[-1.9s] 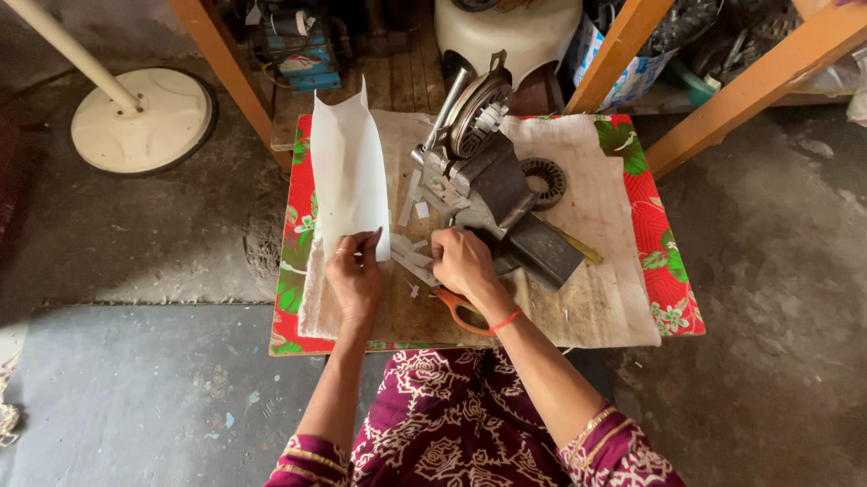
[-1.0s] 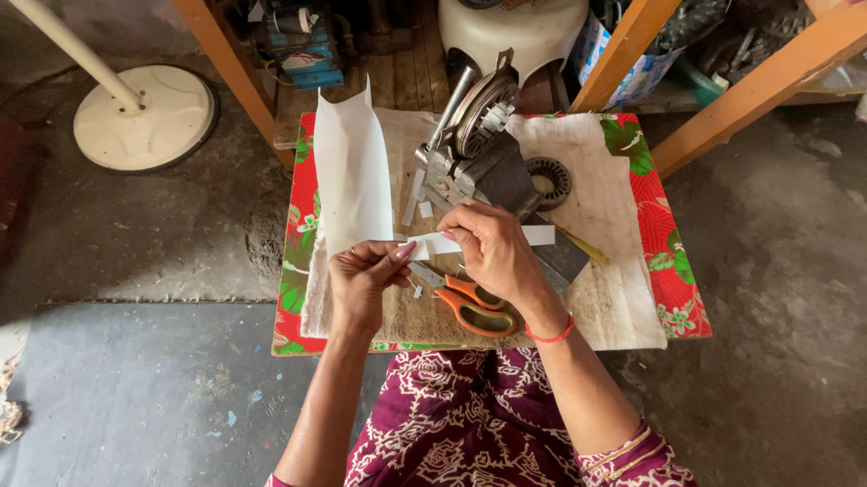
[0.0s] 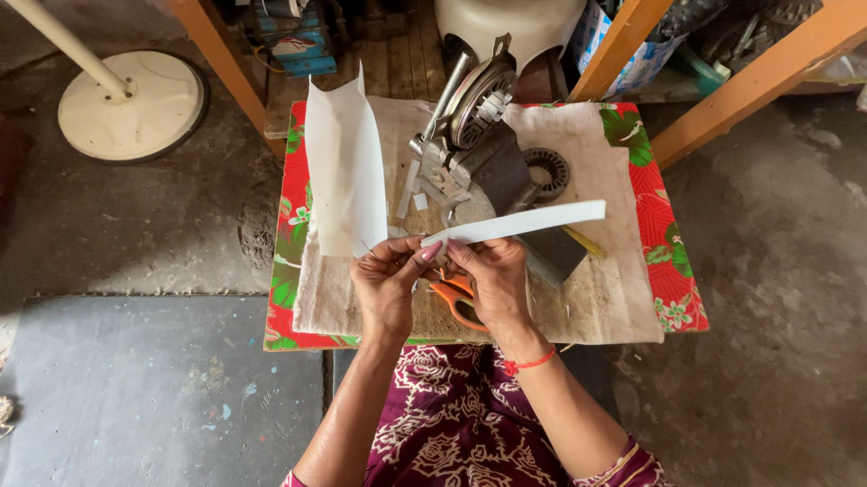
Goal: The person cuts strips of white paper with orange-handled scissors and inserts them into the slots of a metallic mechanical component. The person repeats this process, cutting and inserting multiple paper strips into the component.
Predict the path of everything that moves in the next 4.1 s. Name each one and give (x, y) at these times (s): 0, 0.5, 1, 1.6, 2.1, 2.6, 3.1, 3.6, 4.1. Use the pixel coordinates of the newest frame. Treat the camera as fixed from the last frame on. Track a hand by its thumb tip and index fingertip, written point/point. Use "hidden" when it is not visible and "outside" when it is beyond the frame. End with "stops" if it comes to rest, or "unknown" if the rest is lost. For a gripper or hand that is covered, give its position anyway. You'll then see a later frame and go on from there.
long white paper strip: (513, 222) (516, 227) (512, 219) (513, 217) (514, 219) (515, 213) (516, 214) (520, 223) (450, 201)
left hand: (427, 249)/(424, 242) (423, 252)/(426, 244) (424, 253)/(426, 249) (420, 255)/(421, 254) (420, 256)/(421, 252) (414, 254)/(420, 253) (423, 252)/(427, 251) (422, 250)/(425, 252) (388, 244)/(388, 243)
right hand: (452, 248)/(452, 237) (450, 249)/(447, 241) (449, 248)/(443, 245) (443, 253)/(435, 253) (446, 254)/(438, 252) (447, 251)/(441, 252) (446, 252)/(440, 251) (444, 255)/(435, 252) (447, 272)/(450, 248)

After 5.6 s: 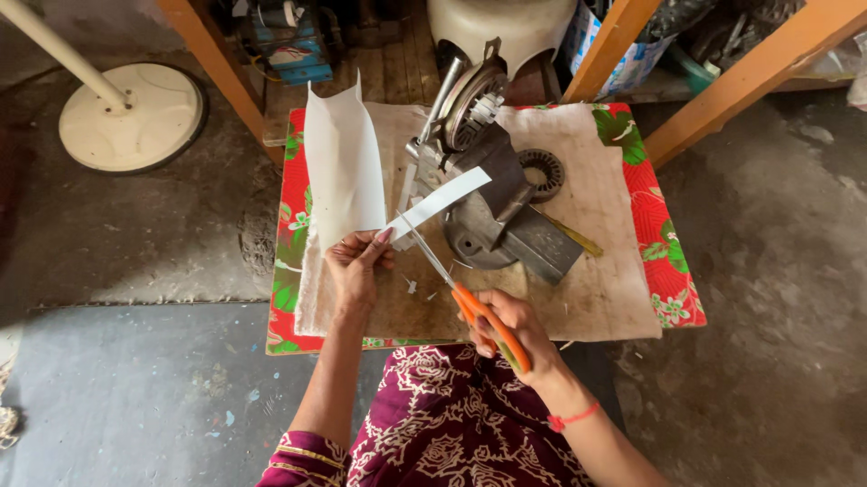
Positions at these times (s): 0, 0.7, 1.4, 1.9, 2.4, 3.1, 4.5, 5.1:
orange-handled scissors: (459, 291) (431, 269) (434, 270) (436, 275) (441, 271) (447, 283) (448, 279) (459, 292)
long white paper strip: (436, 203) (420, 199) (435, 203) (439, 209) (486, 254) stops
small white paper piece: hidden hidden hidden hidden (400, 240) (434, 253) (405, 245) (409, 237)
left hand: (384, 234)/(384, 236) (385, 234)/(384, 237) (387, 236)/(387, 239) (388, 237)/(388, 240) (397, 240)/(393, 242) (419, 271)/(419, 250) (397, 241)/(399, 239) (407, 236)/(410, 232)
right hand: (479, 320)/(467, 311) (446, 286)/(433, 277) (448, 285)/(435, 281) (449, 295)/(446, 297) (442, 295)/(451, 284) (440, 254)/(438, 255) (473, 316)/(463, 283) (463, 329)/(464, 289)

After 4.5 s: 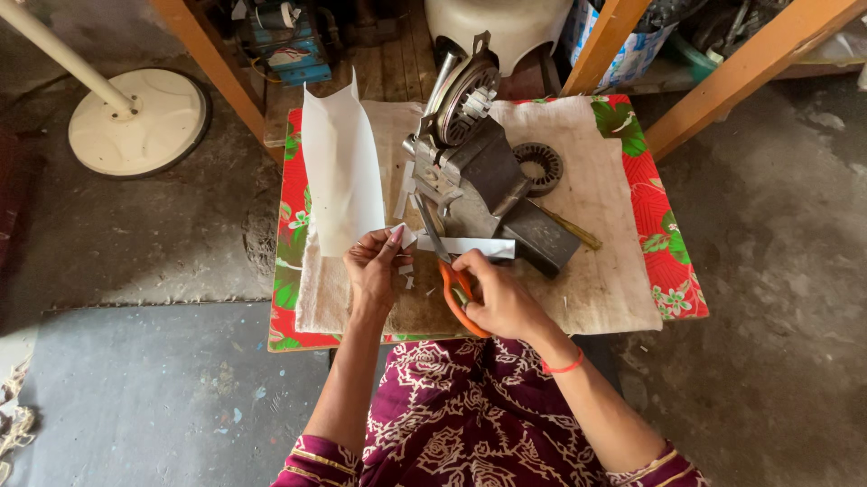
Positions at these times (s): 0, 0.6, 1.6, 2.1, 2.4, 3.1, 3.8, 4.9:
orange-handled scissors: (448, 269) (459, 283) (459, 283) (459, 284) (458, 279) (450, 273) stops
small white paper piece: (405, 237) (409, 228) (419, 232) (419, 233) (422, 236) (419, 236) (427, 240) (484, 188)
left hand: (397, 233)/(399, 230) (406, 227)/(409, 223) (415, 232)/(417, 225) (414, 231)/(417, 225) (417, 235)/(418, 230) (413, 236)/(415, 231) (413, 247)/(417, 241) (481, 198)/(483, 186)
right hand: (474, 306)/(464, 273) (464, 319)/(463, 279) (469, 325)/(467, 273) (471, 323)/(470, 278) (472, 316)/(470, 273) (460, 304)/(455, 269) (438, 267)/(444, 225) (496, 192)/(498, 178)

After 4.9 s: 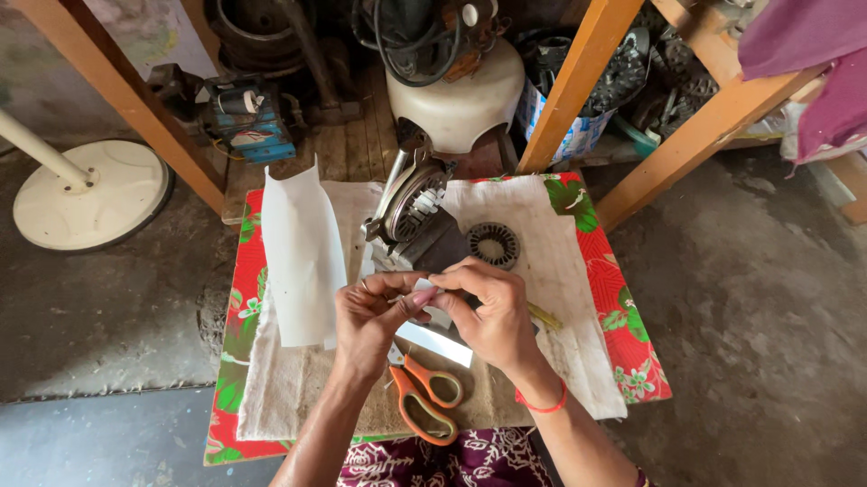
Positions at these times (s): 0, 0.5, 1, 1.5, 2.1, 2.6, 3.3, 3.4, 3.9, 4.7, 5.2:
small white paper piece: (424, 287) (433, 221) (428, 216) (421, 216) (425, 221) (427, 219) (426, 216) stops
left hand: (423, 294)/(426, 281) (325, 279)/(315, 267) (329, 300)/(317, 284) (330, 302)/(320, 291) (331, 305)/(323, 296) stops
right hand: (436, 292)/(437, 279) (446, 223)/(444, 222) (439, 219)/(437, 219) (428, 219)/(430, 216) (426, 228)/(437, 225) (440, 227)/(439, 221) (435, 225)/(442, 217) (440, 223)/(457, 188) (430, 235)/(421, 169) stops

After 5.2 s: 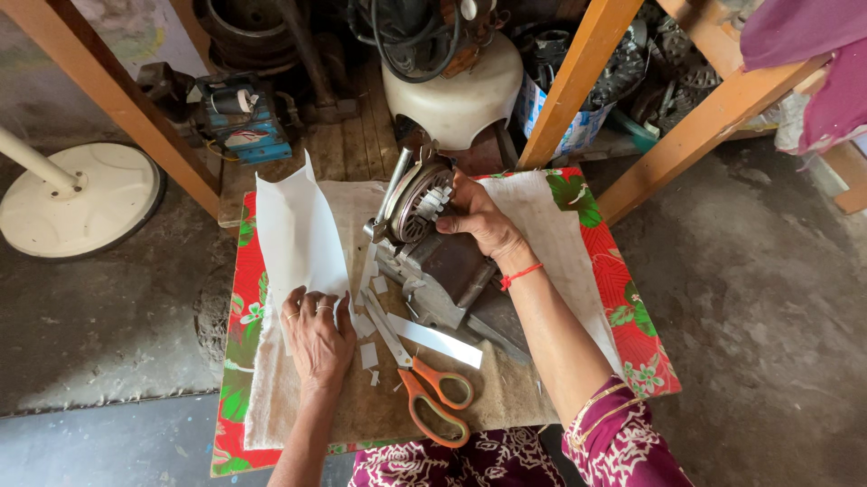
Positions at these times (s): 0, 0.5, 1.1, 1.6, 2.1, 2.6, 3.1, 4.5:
small white paper rectangle: (364, 325) (364, 325) (364, 325) (364, 325) (364, 325) (364, 325) (364, 325) (342, 327)
left hand: (340, 305)/(333, 298) (342, 304)/(334, 298) (343, 304)/(335, 300) (343, 307)/(336, 298) (342, 306)/(336, 299) (318, 301)/(314, 283) (332, 358)/(312, 339) (337, 327)/(329, 320)
right hand: (436, 232)/(425, 167) (433, 229)/(425, 170) (443, 221)/(427, 169) (441, 218)/(427, 169) (447, 219)/(432, 174) (477, 346)/(496, 316) (409, 382)/(413, 360) (398, 348)/(404, 327)

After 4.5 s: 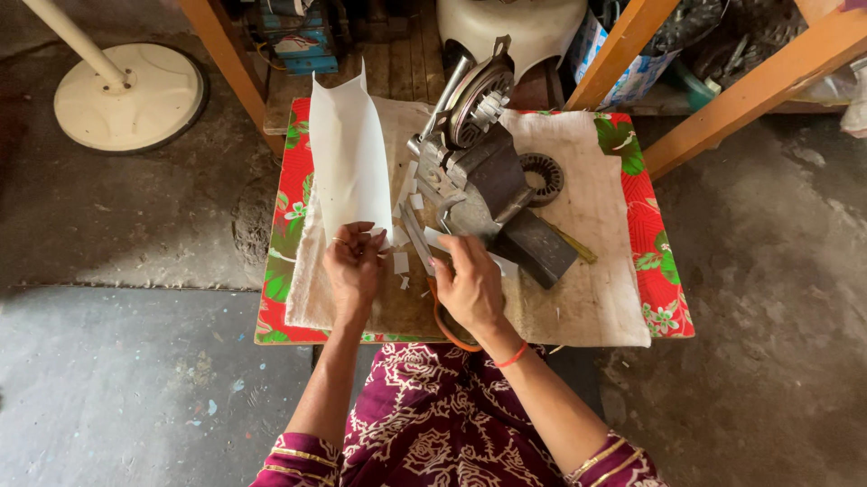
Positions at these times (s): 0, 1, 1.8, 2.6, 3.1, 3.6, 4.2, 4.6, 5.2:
orange-handled scissors: (435, 272) (441, 276) (441, 276) (441, 276) (431, 278) (475, 272) (489, 289) (491, 292) (494, 297)
long white paper strip: (470, 253) (447, 251) (454, 258) (446, 280) (374, 267) (379, 269) (393, 271) stops
small white paper rectangle: (378, 243) (418, 234) (432, 234) (419, 228) (388, 222) (406, 229) (429, 245) stops
left hand: (379, 235)/(372, 228) (417, 236)/(412, 240) (436, 236)/(430, 231) (420, 236)/(418, 237) (390, 228)/(392, 224) (404, 232)/(411, 235) (433, 248)/(429, 262) stops
right hand: (436, 259)/(445, 240) (442, 256)/(444, 235) (457, 247)/(453, 240) (438, 252)/(437, 246) (451, 310)/(451, 277) (493, 313)/(499, 267) (499, 343)/(499, 284) (502, 343)/(502, 284) (524, 351)/(507, 288)

